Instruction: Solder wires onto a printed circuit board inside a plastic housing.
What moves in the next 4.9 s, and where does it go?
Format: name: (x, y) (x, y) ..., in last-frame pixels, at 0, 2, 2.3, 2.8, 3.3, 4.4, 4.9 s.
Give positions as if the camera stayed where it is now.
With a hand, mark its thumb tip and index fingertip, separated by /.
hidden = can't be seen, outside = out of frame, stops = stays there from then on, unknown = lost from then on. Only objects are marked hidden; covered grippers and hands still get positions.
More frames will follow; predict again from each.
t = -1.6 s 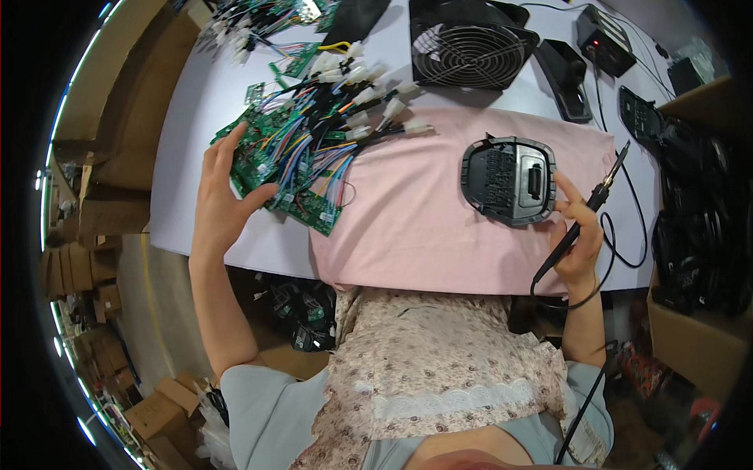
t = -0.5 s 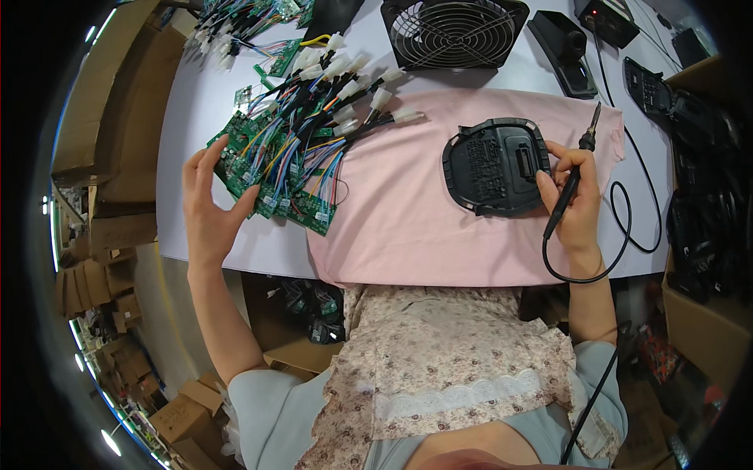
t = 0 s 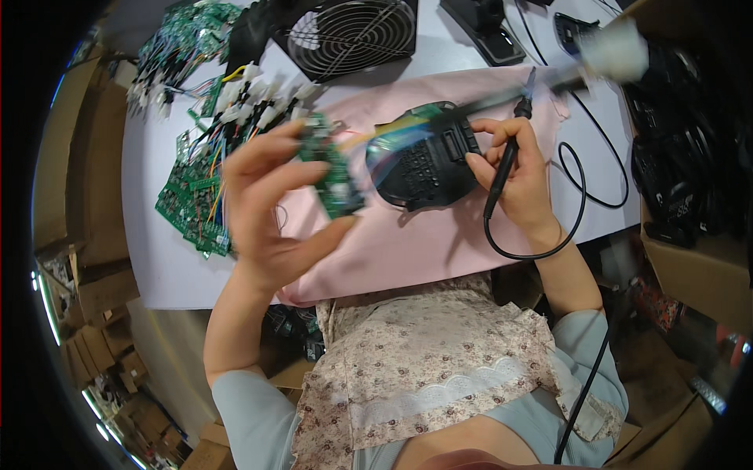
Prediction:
black soldering iron: (514, 141) (570, 162) (647, 187) (487, 168) (479, 182) (530, 153) (542, 181)
green circuit board with wire harness: (329, 167) (418, 165) stops
left hand: (349, 212)/(318, 165) (394, 221)/(429, 193) (392, 222)/(430, 195) (405, 222)/(431, 193) (396, 216)/(433, 184) (404, 222)/(432, 196) (405, 223)/(431, 200)
right hand: (471, 162)/(490, 144) (533, 166)/(548, 163) (615, 160)/(625, 173) (467, 207)/(465, 201) (469, 216)/(473, 215) (575, 196)/(533, 141) (543, 180)/(547, 169)

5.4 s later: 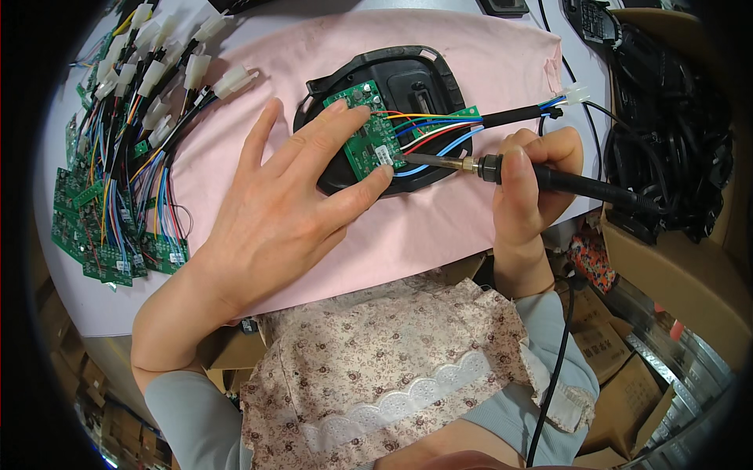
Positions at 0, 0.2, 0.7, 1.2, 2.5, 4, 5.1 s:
black soldering iron: (529, 175) (528, 173) (526, 170) (525, 171) (523, 171) (493, 154) (492, 156)
right hand: (501, 151)/(528, 159) (499, 144)/(525, 158) (494, 138)/(521, 158) (494, 137)/(521, 159) (490, 142)/(518, 161) (456, 125)/(493, 135) (449, 129)/(488, 140)

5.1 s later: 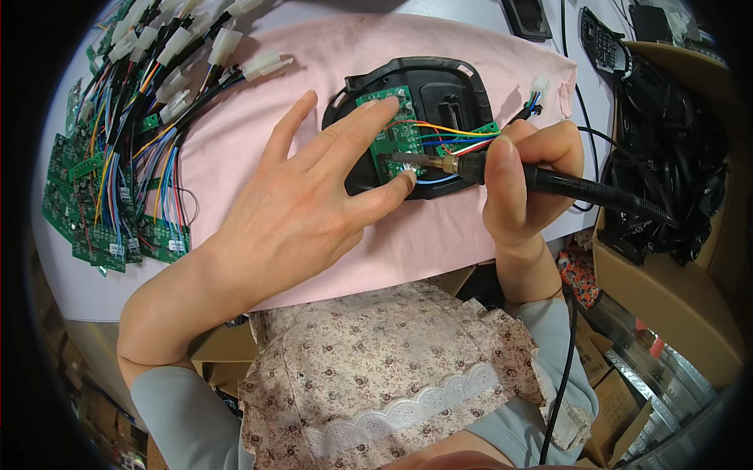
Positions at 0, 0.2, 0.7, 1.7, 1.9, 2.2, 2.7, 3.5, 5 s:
black soldering iron: (518, 175) (517, 175) (518, 177) (546, 113) (545, 114) (547, 116) (547, 117) (557, 124) (655, 231)
green circuit board with wire harness: (390, 132) (391, 132) (391, 133) (392, 134) (392, 135) (392, 135) (392, 136) (391, 136) (413, 145)
right hand: (481, 146)/(515, 160) (478, 144)/(515, 158) (478, 147)/(514, 161) (514, 75)/(540, 102) (513, 76)/(541, 102) (514, 77)/(542, 106) (516, 78)/(543, 106) (530, 81)/(553, 108) (578, 324)/(617, 221)

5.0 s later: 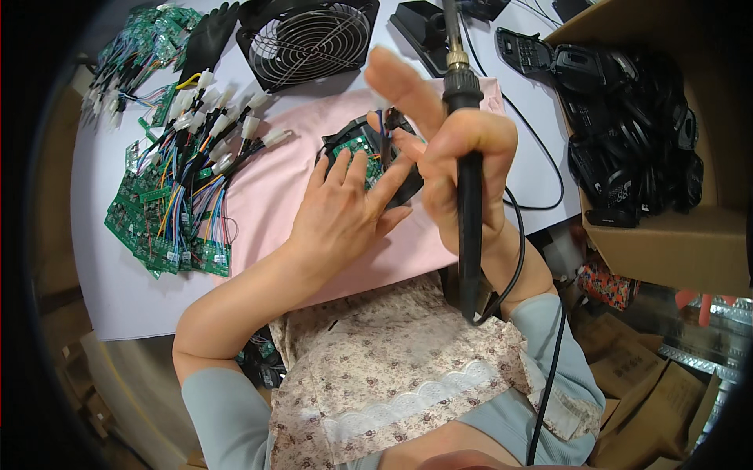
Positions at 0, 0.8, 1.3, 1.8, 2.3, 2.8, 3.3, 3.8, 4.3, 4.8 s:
black soldering iron: (465, 117) (448, 149) (446, 137) (443, 130) (446, 138) (446, 140) (447, 140) (485, 131) (492, 126) (484, 148)
green circuit board with wire harness: (358, 159) (357, 168) (369, 172) (352, 153) (360, 180) (359, 185) (362, 186) (359, 157) (356, 163) (359, 165)
left hand: (400, 209)/(413, 150) (340, 137)/(336, 115) (368, 169)/(378, 141) (384, 167)/(371, 162) (380, 154)/(370, 169) (381, 156)/(365, 166) (378, 157)/(363, 157) (360, 180)/(392, 156) (365, 189)/(395, 161) (370, 189)/(396, 158)
right hand: (435, 189)/(449, 132) (415, 173)/(412, 147) (399, 161)/(417, 139) (399, 158)/(405, 140) (410, 153)/(427, 132) (409, 156)/(426, 134) (410, 156)/(426, 133) (456, 124)/(458, 114) (483, 120)/(486, 111) (468, 132)/(490, 140)

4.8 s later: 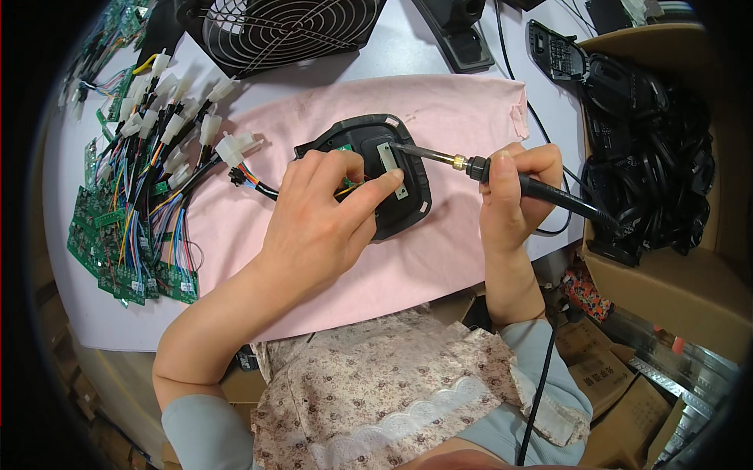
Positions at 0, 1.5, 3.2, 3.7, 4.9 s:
black soldering iron: (504, 179) (500, 180) hidden hidden (515, 241)

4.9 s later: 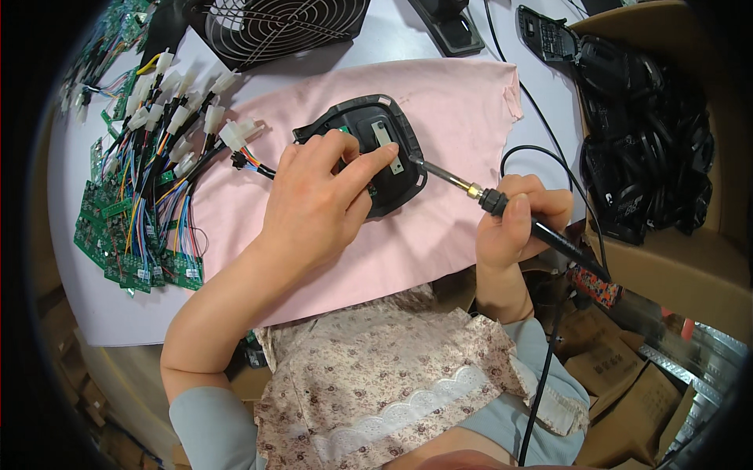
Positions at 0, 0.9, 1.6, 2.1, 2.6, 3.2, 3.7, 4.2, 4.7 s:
black soldering iron: (513, 214) (498, 217) (500, 218) (500, 218) (498, 216) (496, 217) (540, 143) (501, 123) (486, 158)
green circuit board with wire harness: (345, 159) (345, 158) (344, 163) (343, 165) (345, 164) (344, 164) (344, 136) stops
right hand: (514, 196)/(525, 201) (498, 202)/(514, 207) (499, 200)/(519, 202) (500, 202)/(518, 204) (500, 200)/(517, 205) (498, 200)/(516, 208) (549, 119)/(554, 135) (497, 95)/(509, 118) (461, 146)/(500, 138)

